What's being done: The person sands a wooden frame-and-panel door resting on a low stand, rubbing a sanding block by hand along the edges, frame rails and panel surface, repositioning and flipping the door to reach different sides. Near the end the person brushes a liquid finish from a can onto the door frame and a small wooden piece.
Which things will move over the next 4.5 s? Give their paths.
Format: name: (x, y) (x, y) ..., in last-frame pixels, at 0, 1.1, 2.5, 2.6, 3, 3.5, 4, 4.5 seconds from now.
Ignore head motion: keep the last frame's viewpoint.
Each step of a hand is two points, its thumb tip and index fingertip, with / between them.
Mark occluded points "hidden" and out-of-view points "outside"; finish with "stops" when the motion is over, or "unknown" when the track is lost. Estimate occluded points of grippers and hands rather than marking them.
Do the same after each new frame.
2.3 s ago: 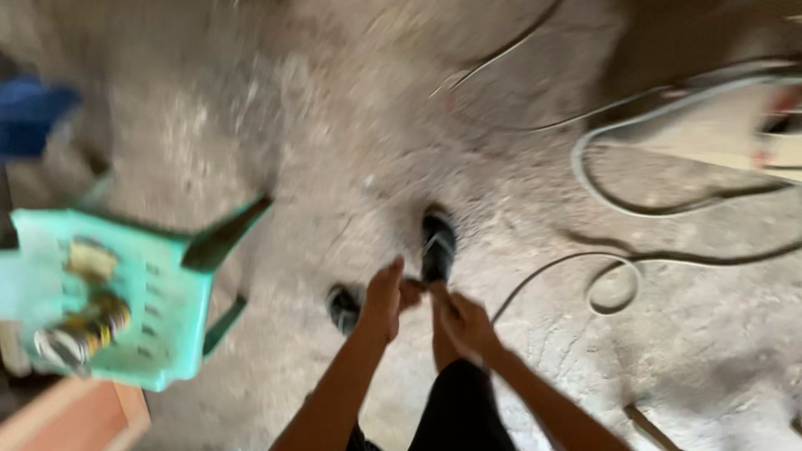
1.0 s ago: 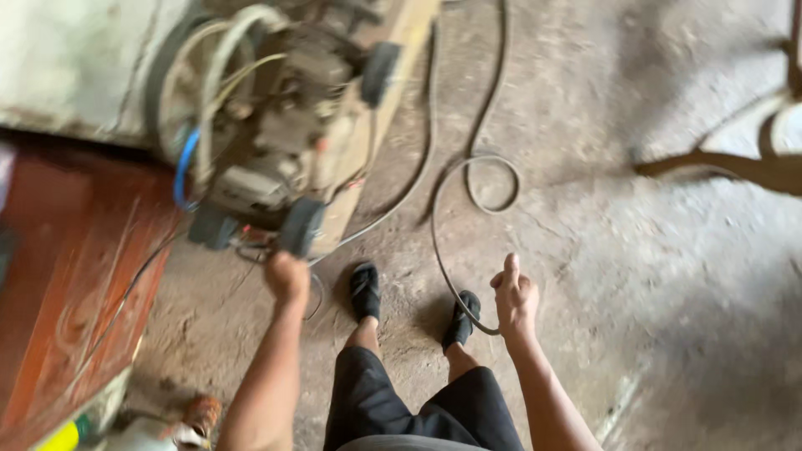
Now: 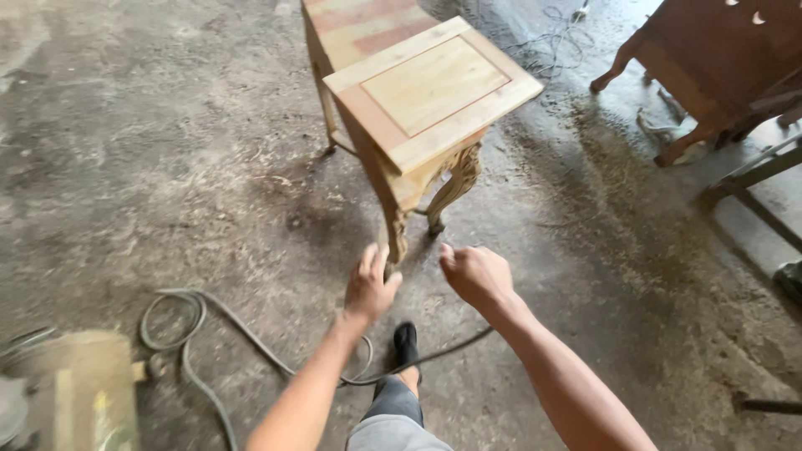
grey air hose: (200, 307) (306, 105) (446, 100) (437, 114) (386, 102) (326, 170) (170, 378) outside
pale wooden panel door: (434, 85) (447, 100) (400, 64) (398, 85) (393, 144) (410, 137) (410, 137) hidden
left hand: (402, 274)/(385, 243) (442, 177)/(436, 158) (372, 20)/(345, 23) (364, 50)/(338, 57) (370, 148)/(332, 153) (443, 222)/(425, 204) outside outside
right hand: (444, 245)/(459, 271) (513, 125)/(525, 141) (488, 81)/(503, 110) (518, 112)/(529, 140) (515, 177)/(525, 198) (485, 223)/(495, 235) (375, 298)/(393, 303) (229, 403)/(267, 390)

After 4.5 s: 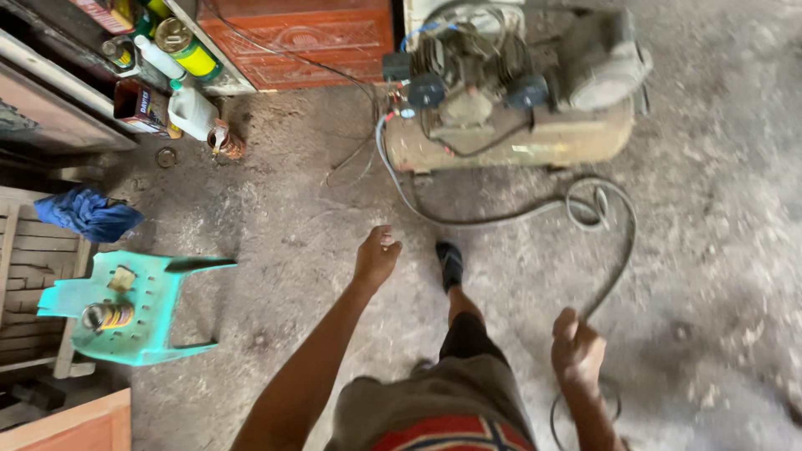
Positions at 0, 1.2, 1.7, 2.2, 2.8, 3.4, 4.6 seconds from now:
orange can of wood finish: (228, 143) (228, 143) (228, 143) (228, 143) (225, 149) (225, 184) outside
paintbrush: (219, 138) (219, 138) (219, 138) (219, 138) (227, 158) (222, 192) outside
left hand: (403, 239)/(391, 221) (358, 248)/(348, 245) (248, 254)/(238, 249) (229, 219)/(223, 218) (217, 204)/(212, 204) (166, 249)/(168, 236) outside
right hand: (569, 307)/(557, 329) (445, 213)/(453, 216) (325, 193)/(326, 182) (232, 160)/(205, 140) (234, 157)/(210, 143) (231, 203)/(230, 162) outside

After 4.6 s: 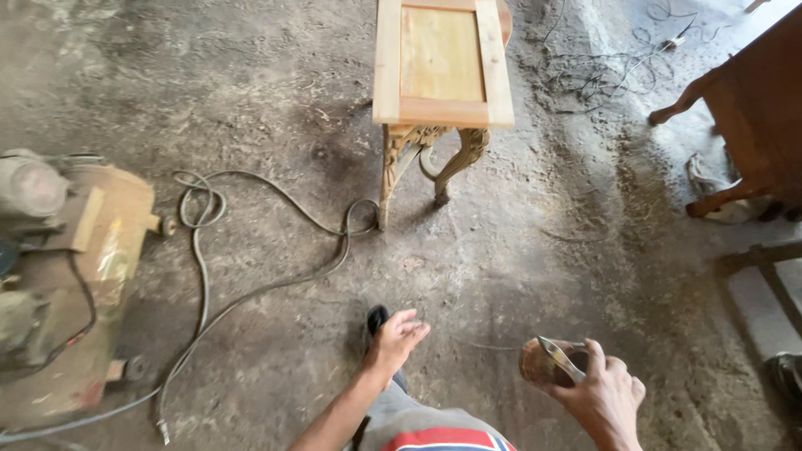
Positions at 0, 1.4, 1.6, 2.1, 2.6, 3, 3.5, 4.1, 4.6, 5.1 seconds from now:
pale wooden panel door: (442, 56) (416, 123) (419, 107) (456, 48) (458, 49) (458, 47) (457, 49) (458, 57) (458, 61) (453, 43)
orange can of wood finish: (549, 363) (612, 123) (582, 71) outside outside outside stops
paintbrush: (561, 360) (622, 116) (592, 63) outside outside outside outside outside outside (461, 38)
left hand: (425, 327)/(414, 311) (337, 172)/(322, 190) (336, 143)/(320, 160) (383, 102)/(360, 109) (394, 123)/(379, 136) (388, 118)/(381, 134) (391, 117)/(382, 132) (393, 120)/(381, 133) (390, 122)/(381, 136) (385, 70)/(360, 66)
right hand: (551, 388)/(592, 339) (614, 146)/(638, 103) (586, 95)/(610, 52) (481, 2)/outside (441, 17)/outside outside outside outside outside (481, 29)/(481, 37)

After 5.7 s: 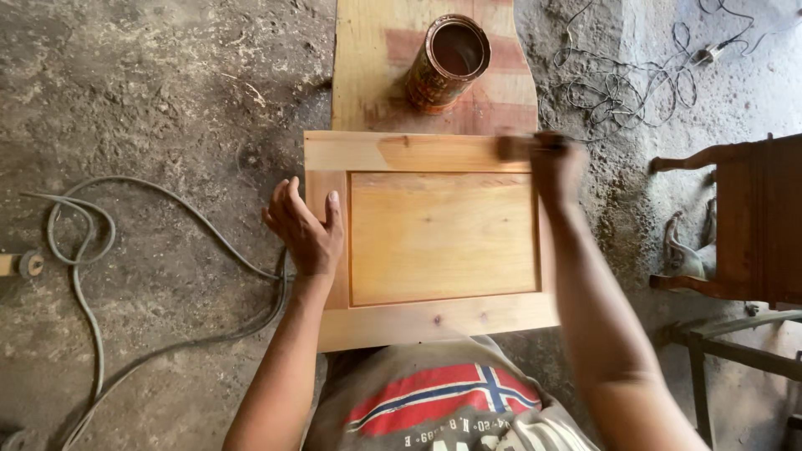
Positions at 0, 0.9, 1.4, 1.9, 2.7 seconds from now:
paintbrush: (526, 148) (432, 146) (362, 142) (386, 126) (354, 175)
left hand: (333, 194)/(294, 179) (321, 194)/(288, 184) (315, 195)/(290, 184) (320, 193)/(294, 181) (301, 308)/(291, 305)
right hand: (533, 134)/(529, 138) (442, 125)/(445, 134) (354, 129)/(367, 143) (344, 112)/(364, 133) (359, 197)/(356, 194)

